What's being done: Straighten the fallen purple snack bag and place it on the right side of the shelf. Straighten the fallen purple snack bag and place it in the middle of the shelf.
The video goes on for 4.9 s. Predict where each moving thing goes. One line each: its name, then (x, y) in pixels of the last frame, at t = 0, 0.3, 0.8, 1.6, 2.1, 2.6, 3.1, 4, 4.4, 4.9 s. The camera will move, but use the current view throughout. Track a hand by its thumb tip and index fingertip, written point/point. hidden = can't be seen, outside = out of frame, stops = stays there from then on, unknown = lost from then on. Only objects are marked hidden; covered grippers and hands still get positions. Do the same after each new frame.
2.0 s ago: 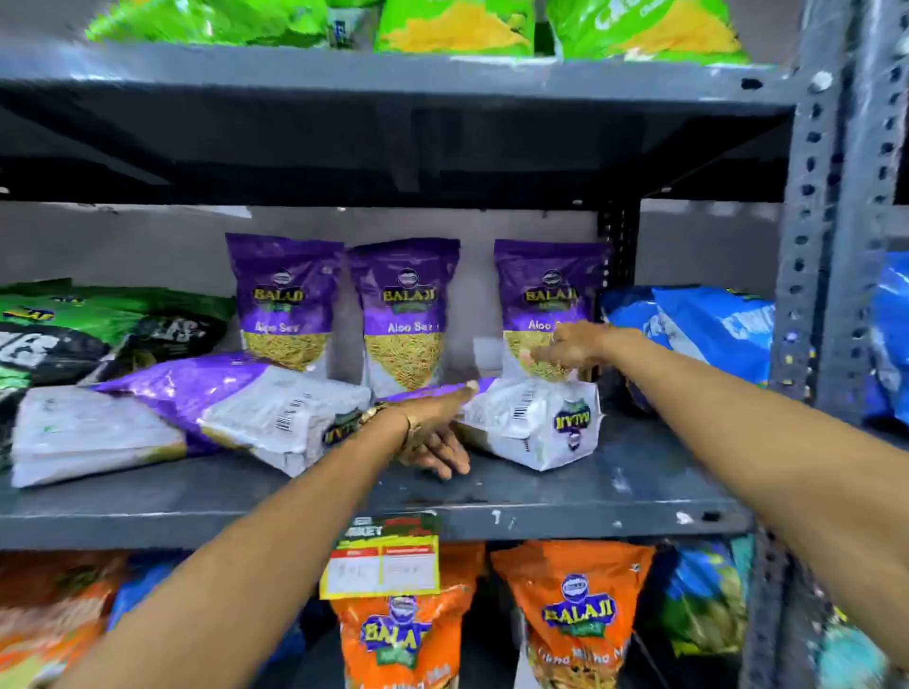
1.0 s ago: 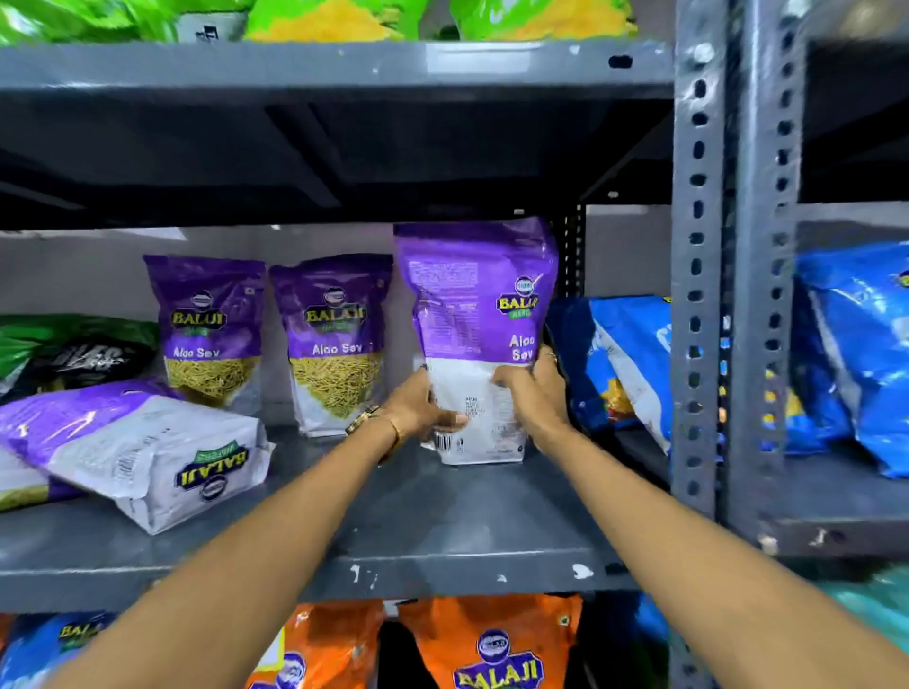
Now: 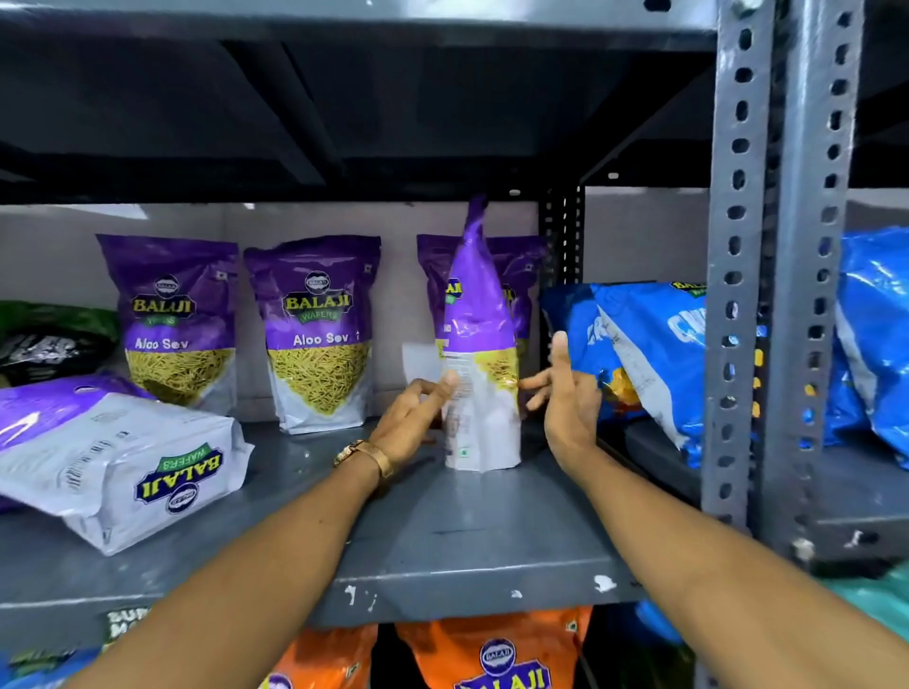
purple Aloo Sev snack bag: (480, 345) (485, 343) (482, 338) (526, 340) stops
purple Aloo Sev snack bag: (92, 455) (92, 455) (92, 455) (92, 455) (92, 455) (92, 455) (90, 449) (313, 328) (297, 342) (283, 349)
left hand: (462, 373)/(453, 401) (484, 417)/(472, 402) (440, 407)/(433, 406) (482, 368)/(431, 426) (462, 362)/(430, 432) (272, 362)/(246, 377) (54, 433)/outside (266, 392)/(267, 367) (270, 411)/(259, 396) (254, 377)/(253, 383)
right hand: (564, 335)/(522, 386) (554, 343)/(520, 378) (533, 408)/(518, 399) (597, 398)/(584, 426) (597, 435)/(584, 444) (312, 318)/(306, 329) (131, 399)/(177, 443) (305, 365)/(334, 373) (317, 368)/(350, 373) (338, 366)/(333, 409)

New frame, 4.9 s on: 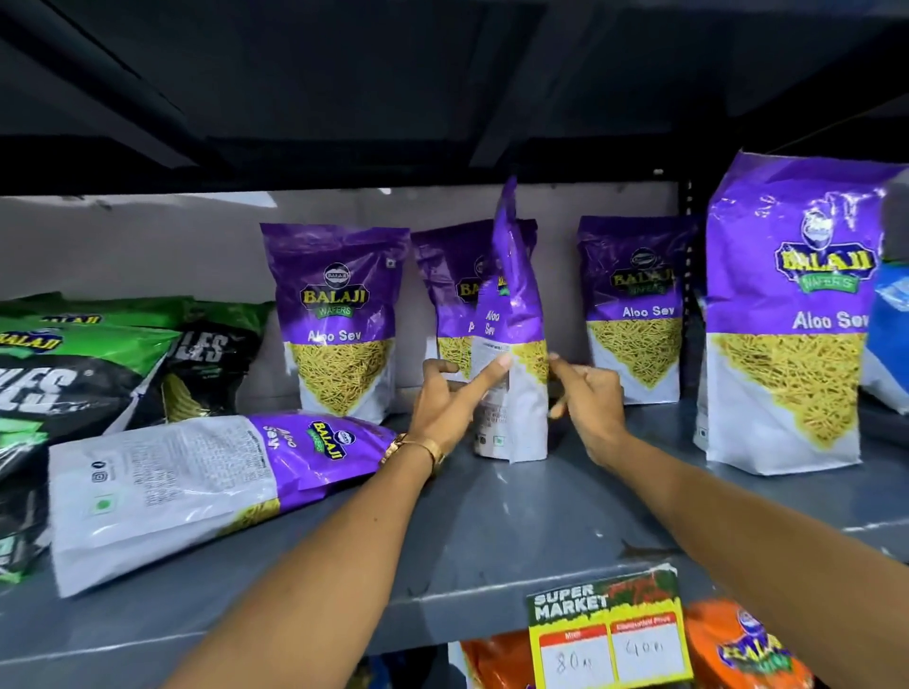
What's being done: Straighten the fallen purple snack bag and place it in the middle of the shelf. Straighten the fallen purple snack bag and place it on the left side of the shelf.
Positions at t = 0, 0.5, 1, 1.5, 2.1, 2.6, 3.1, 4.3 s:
purple Aloo Sev snack bag: (510, 334) (505, 332) (505, 330) (524, 335) (546, 339) (550, 334) stops
purple Aloo Sev snack bag: (220, 480) (220, 480) (220, 480) (220, 480) (220, 480) (220, 480) (220, 480) (278, 320)
left hand: (503, 363)/(466, 371) (503, 407)/(473, 382) (494, 399)/(457, 383) (519, 421)/(465, 407) (557, 450)/(480, 414) (506, 380)/(480, 427) (290, 369)/(271, 373) (287, 372)/(250, 344)
right hand: (555, 349)/(547, 392) (557, 340)/(555, 364) (548, 346)/(548, 391) (578, 380)/(571, 431) (619, 382)/(579, 415) (643, 387)/(609, 414) (352, 442)/(385, 508) (328, 381)/(351, 361)

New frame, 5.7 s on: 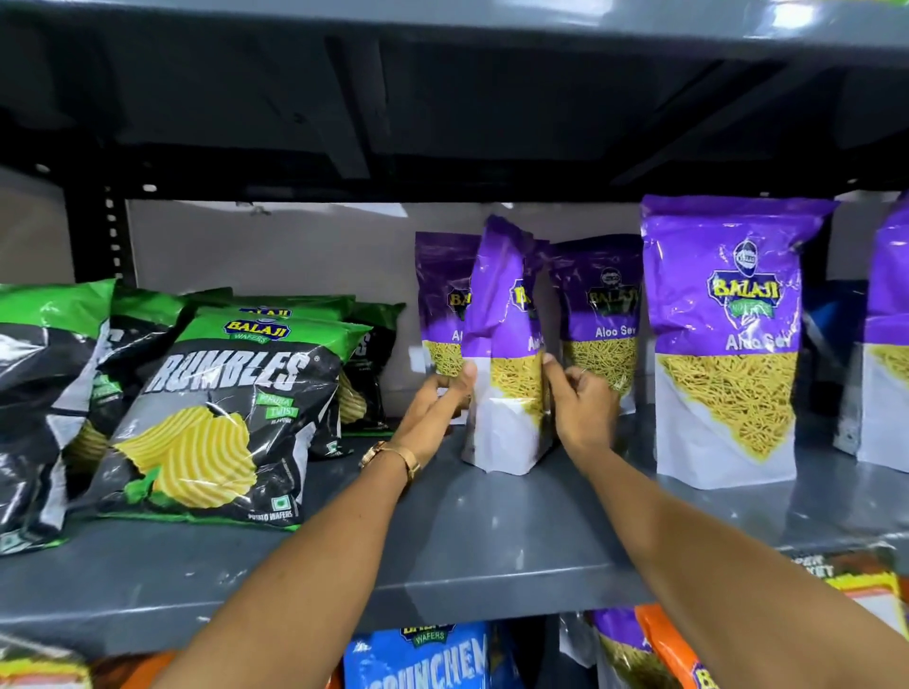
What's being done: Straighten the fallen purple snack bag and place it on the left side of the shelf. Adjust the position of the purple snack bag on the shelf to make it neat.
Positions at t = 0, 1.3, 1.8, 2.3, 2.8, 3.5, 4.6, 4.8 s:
purple Aloo Sev snack bag: (727, 342) (727, 342) (727, 342) (727, 342) (727, 342) (727, 342) (699, 337) (693, 338)
purple Aloo Sev snack bag: (506, 348) (488, 341) (508, 345) (503, 346) (492, 346) stops
left hand: (478, 365)/(475, 391) (474, 420)/(444, 412) (493, 455)/(458, 432) (493, 485)/(438, 424) (482, 482)/(420, 429) (592, 441)/(542, 372) (778, 427)/(663, 391) (758, 432)/(653, 393)
right hand: (547, 354)/(557, 401) (524, 379)/(518, 397) (551, 399)/(533, 418) (557, 415)/(559, 452) (541, 424)/(532, 438) (641, 398)/(611, 383) (746, 439)/(751, 394) (743, 444)/(747, 396)

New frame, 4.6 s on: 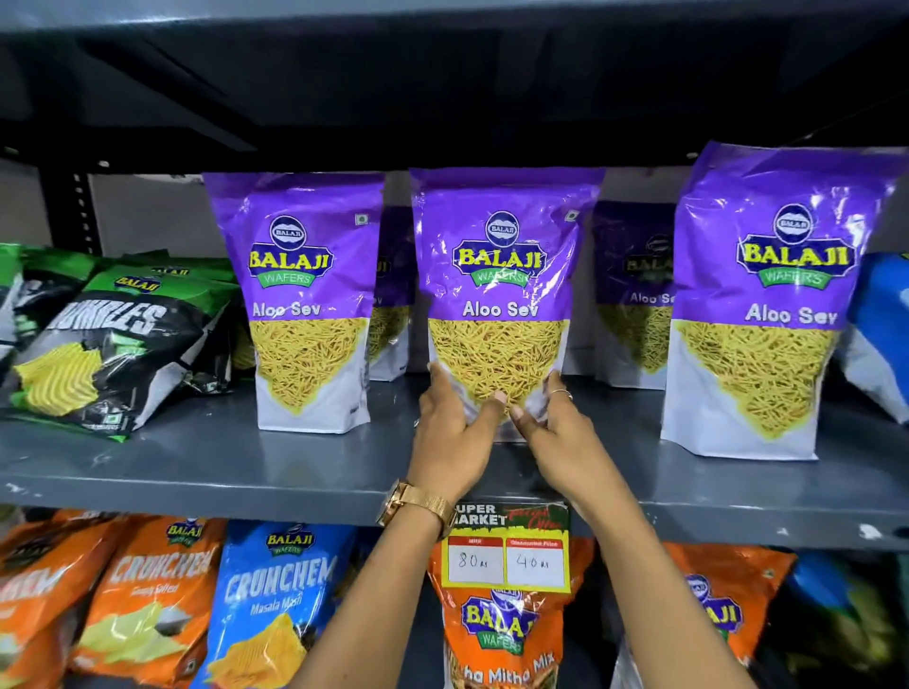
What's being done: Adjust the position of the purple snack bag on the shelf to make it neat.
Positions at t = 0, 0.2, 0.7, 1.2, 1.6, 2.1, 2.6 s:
purple Aloo Sev snack bag: (764, 307) (764, 307) (764, 307) (764, 307) (726, 306) (702, 306) (691, 306)
left hand: (510, 391)/(446, 354) (505, 396)/(437, 355) (505, 389)/(431, 347) (674, 403)/(624, 345) (757, 421)/(685, 356) (758, 416)/(656, 358) (710, 415)/(647, 364)
right hand: (511, 404)/(554, 364) (509, 408)/(552, 366) (519, 404)/(552, 361) (816, 390)/(832, 372) (742, 416)/(742, 368) (732, 420)/(754, 353) (755, 430)/(749, 363)

